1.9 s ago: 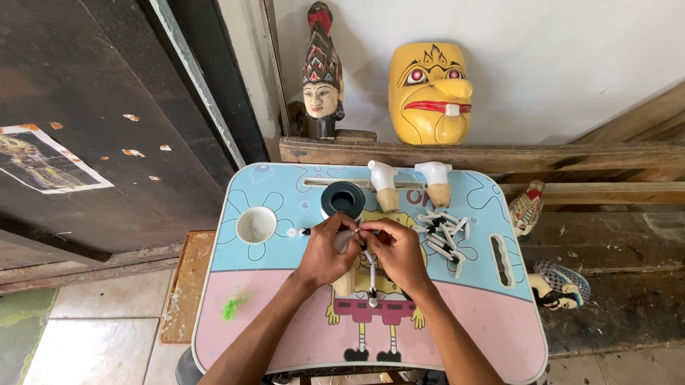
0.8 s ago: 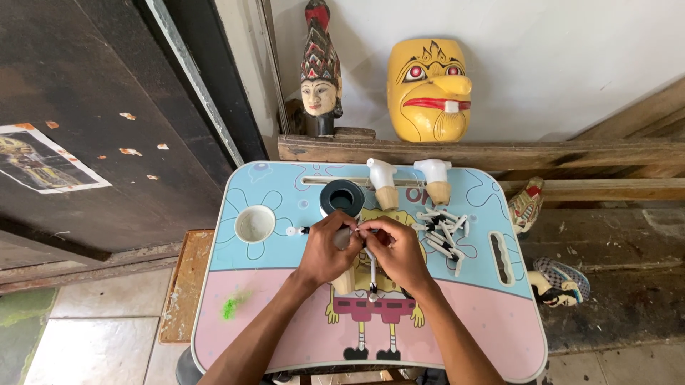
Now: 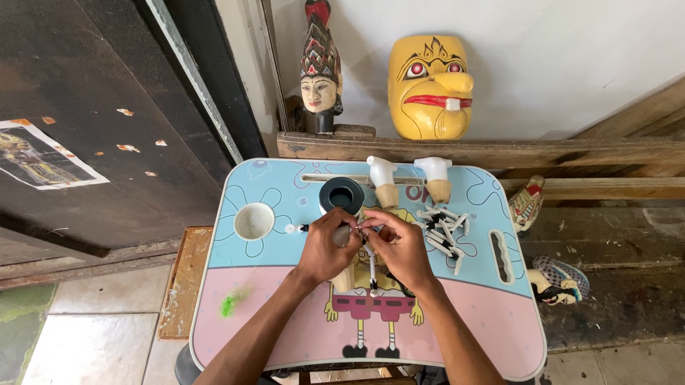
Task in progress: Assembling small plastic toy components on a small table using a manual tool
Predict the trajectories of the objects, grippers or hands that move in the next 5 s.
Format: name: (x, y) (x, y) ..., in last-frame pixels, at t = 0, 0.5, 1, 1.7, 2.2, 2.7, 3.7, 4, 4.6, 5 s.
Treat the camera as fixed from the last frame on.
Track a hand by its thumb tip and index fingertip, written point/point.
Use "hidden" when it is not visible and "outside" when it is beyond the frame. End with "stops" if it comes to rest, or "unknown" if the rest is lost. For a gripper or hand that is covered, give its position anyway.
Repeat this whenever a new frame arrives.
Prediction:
right hand: (365, 235)/(364, 213) (367, 232)/(361, 218) (366, 230)/(362, 220) (365, 229)/(361, 225) (366, 228)/(363, 225) (368, 227)/(365, 225) (368, 228)/(366, 226) (370, 227)/(370, 227) (366, 229)/(360, 222) (371, 224)/(367, 224)

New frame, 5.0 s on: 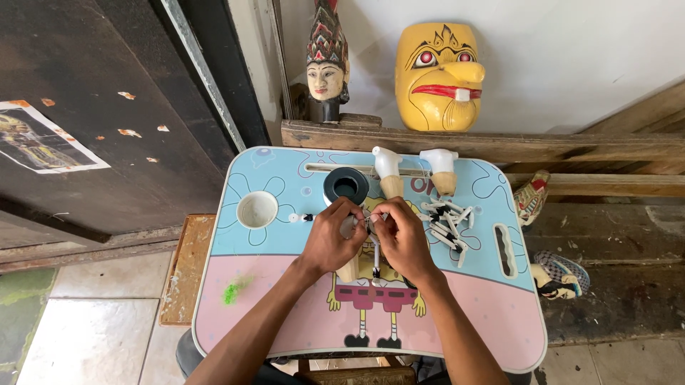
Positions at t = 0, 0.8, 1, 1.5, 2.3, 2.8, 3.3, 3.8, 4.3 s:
black-handled scissors: hidden (400, 269) (400, 269) (400, 269) (394, 267) (391, 262) (386, 258) stops
right hand: (376, 216)/(372, 216) (391, 207)/(381, 200) (398, 210)/(393, 202) (416, 279)/(412, 256) (401, 287)/(387, 268) (395, 281)/(385, 271) (388, 275)/(379, 265) (389, 277)/(379, 265) (388, 270)/(382, 265)

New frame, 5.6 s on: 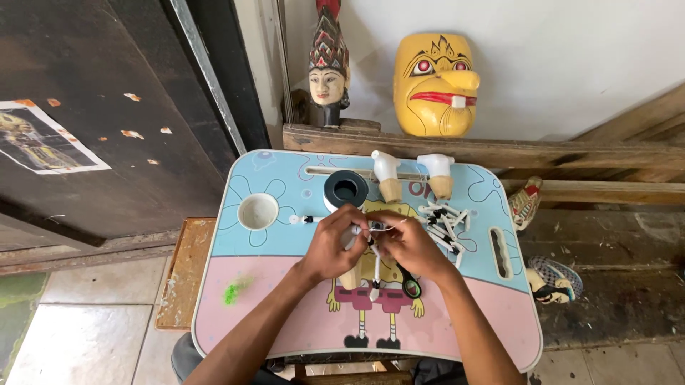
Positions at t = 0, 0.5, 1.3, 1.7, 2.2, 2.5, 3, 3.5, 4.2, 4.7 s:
thin white string: (385, 228) (378, 220) (367, 220) (371, 217) (363, 217) (361, 221) (357, 228) (355, 228) (358, 221) (363, 216)
left hand: (367, 230)/(367, 230) (362, 225)/(362, 227) (358, 221)/(360, 220) (357, 224)/(360, 217) (355, 210)/(348, 233) (354, 210)/(350, 237) (355, 219)/(356, 221) (352, 226)/(355, 212) (355, 216)/(360, 213) (355, 214)/(358, 214)
right hand: (374, 238)/(357, 220) (375, 230)/(363, 229) (374, 222)/(370, 219) (382, 221)/(382, 220) (369, 228)/(364, 224) (360, 233)/(353, 230) (356, 238)/(350, 234) (354, 241)/(348, 238) (362, 224)/(358, 220) (371, 229)/(367, 223)

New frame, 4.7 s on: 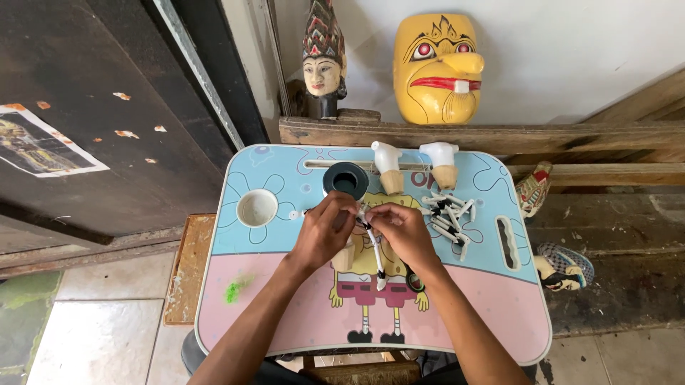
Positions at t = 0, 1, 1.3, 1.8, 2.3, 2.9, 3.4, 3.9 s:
right hand: (371, 224)/(367, 217) (368, 214)/(370, 203) (369, 212)/(370, 204) (371, 222)/(368, 208) (368, 217)/(368, 208) (368, 219)/(365, 211) stops

